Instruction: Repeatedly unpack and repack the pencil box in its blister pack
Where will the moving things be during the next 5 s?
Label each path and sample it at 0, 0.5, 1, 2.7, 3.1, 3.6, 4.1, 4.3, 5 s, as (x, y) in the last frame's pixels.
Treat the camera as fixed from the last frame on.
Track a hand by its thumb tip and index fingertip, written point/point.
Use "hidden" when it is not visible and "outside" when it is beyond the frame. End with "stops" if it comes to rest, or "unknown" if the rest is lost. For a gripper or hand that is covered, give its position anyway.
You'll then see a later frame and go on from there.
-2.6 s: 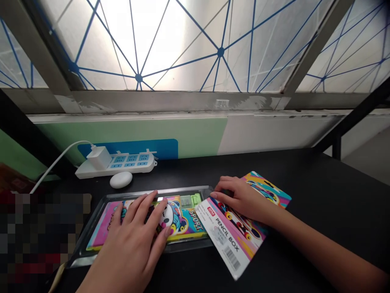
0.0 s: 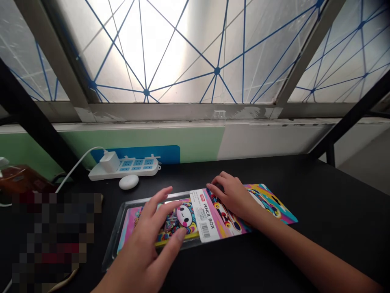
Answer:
colorful cartoon pencil box: (161, 224) (170, 224) hidden hidden hidden (186, 241) (169, 247) (162, 249) (135, 258)
printed cardboard backing card: (244, 211) (249, 209) (216, 247) (197, 248) (194, 229) (197, 273) (195, 235) (192, 237) (211, 233)
clear plastic blister tray: (165, 227) (172, 225) hidden hidden hidden (190, 249) (170, 254) (161, 256) (127, 264)
left hand: (174, 226)/(180, 204) (84, 245)/(94, 222) (126, 286)/(124, 238) (138, 256)/(131, 227) (134, 252)/(127, 228) (121, 273)/(120, 283) (129, 263)/(127, 259) (131, 255)/(131, 238) (128, 247)/(128, 226)
right hand: (209, 183)/(212, 189) (218, 269)/(234, 224) outside/(160, 278) (267, 240)/(254, 210) (250, 226)/(248, 217) (244, 251)/(232, 231) (248, 218)/(236, 212) (238, 214)/(229, 207) (205, 270)/(185, 238)

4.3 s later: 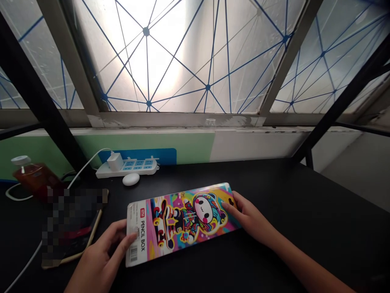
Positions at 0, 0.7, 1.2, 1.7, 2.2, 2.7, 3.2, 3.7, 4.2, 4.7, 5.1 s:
colorful cartoon pencil box: (160, 229) (138, 234) (161, 219) (164, 215) (157, 215) (161, 213) (164, 212) (168, 198) (169, 203) (170, 209) (167, 202)
printed cardboard backing card: (184, 221) (200, 219) (230, 210) (253, 210) (272, 215) (252, 228) (244, 228) (244, 228) (244, 228) (249, 232) (230, 220)
clear plastic blister tray: (159, 234) (131, 238) (162, 222) (166, 217) (162, 217) (163, 213) (167, 213) (171, 200) (172, 204) (173, 211) (169, 203)
left hand: (136, 231)/(134, 223) (134, 223)/(132, 212) (129, 216)/(134, 200) (174, 231)/(183, 209) (174, 241)/(184, 229) (191, 230)/(193, 227) (146, 208)/(147, 194) (150, 196)/(154, 187) (144, 189)/(156, 187) (156, 194)/(160, 190) (171, 208)/(171, 193)
right hand: (221, 202)/(216, 199) (194, 247)/(179, 220) (231, 222)/(212, 212) (242, 221)/(224, 212) (246, 221)/(228, 211) (214, 239)/(214, 242) (203, 194)/(204, 187) (212, 193)/(218, 192) (216, 196)/(217, 187) (220, 234)/(217, 210) (214, 206)/(217, 198)

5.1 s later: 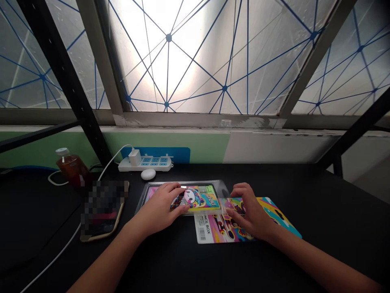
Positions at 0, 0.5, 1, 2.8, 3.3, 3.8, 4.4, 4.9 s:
colorful cartoon pencil box: (183, 199) (184, 200) (177, 197) (206, 249) (203, 244) (203, 254) (195, 251) (200, 255)
left hand: (187, 205)/(186, 191) (181, 200)/(184, 194) (163, 196)/(162, 181) (163, 271)/(161, 236) unknown
right hand: (229, 207)/(231, 199) (192, 206)/(193, 190) (194, 199)/(196, 189) (243, 259)/(234, 230) (238, 234)/(234, 207) (218, 235)/(213, 225) (205, 241)/(205, 237) (255, 273)/(250, 237)

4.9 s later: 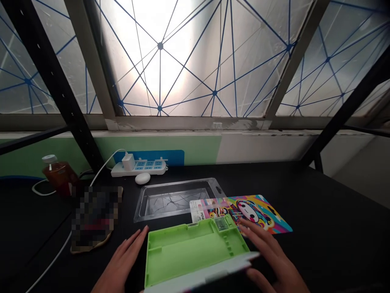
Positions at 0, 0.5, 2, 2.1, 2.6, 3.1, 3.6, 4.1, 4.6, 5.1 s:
colorful cartoon pencil box: (196, 254) (195, 228) (176, 198) (175, 198) (171, 198) (169, 199) (168, 201) (168, 205) (170, 205) (180, 199)
printed cardboard backing card: (241, 215) (241, 215) (239, 229) (240, 229) (241, 233) (283, 185) (249, 207) (249, 206) (240, 208) (233, 210)
clear plastic blister tray: (180, 200) (180, 200) (179, 199) (178, 200) (175, 199) (173, 201) (171, 204) (171, 209) (172, 209) (181, 202)
right hand: (248, 267)/(243, 232) (238, 235)/(235, 210) (227, 204)/(233, 207) (227, 203)/(234, 208) (230, 204)/(238, 210) (269, 163)/(277, 179) (231, 185)/(247, 190) (234, 182)/(246, 190) (224, 182)/(232, 191) (233, 187)/(233, 187)

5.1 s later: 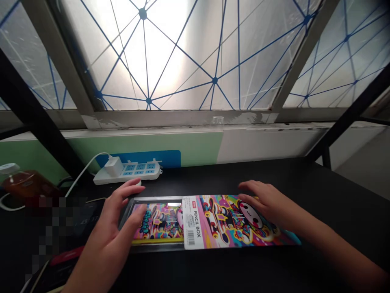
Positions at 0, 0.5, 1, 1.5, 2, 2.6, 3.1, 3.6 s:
colorful cartoon pencil box: (174, 222) (169, 226) hidden hidden hidden hidden hidden (160, 233)
printed cardboard backing card: (238, 221) (238, 220) (211, 228) (205, 229) (184, 231) (184, 232) (188, 225) (229, 213)
clear plastic blister tray: (175, 225) (169, 229) hidden hidden hidden hidden hidden (161, 236)
left hand: (143, 203)/(143, 192) (123, 234)/(121, 213) (134, 240)/(134, 217) (131, 257)/(135, 229) (117, 246)/(115, 226) (122, 251)/(118, 230) (129, 254)/(129, 229) (140, 238)/(143, 214)
right hand: (238, 195)/(237, 192) (230, 219)/(233, 198) (174, 259)/(175, 214) (260, 254)/(239, 219) (250, 266)/(224, 227) (246, 249)/(226, 224) (194, 286)/(181, 229) (228, 242)/(214, 216)

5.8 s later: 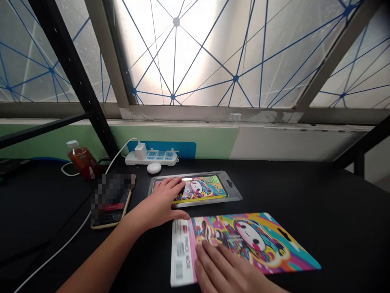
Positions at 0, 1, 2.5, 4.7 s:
colorful cartoon pencil box: (191, 190) (192, 189) (219, 253) hidden
left hand: (189, 215)/(188, 184) (189, 200)/(187, 179) (167, 264)/(161, 209) unknown

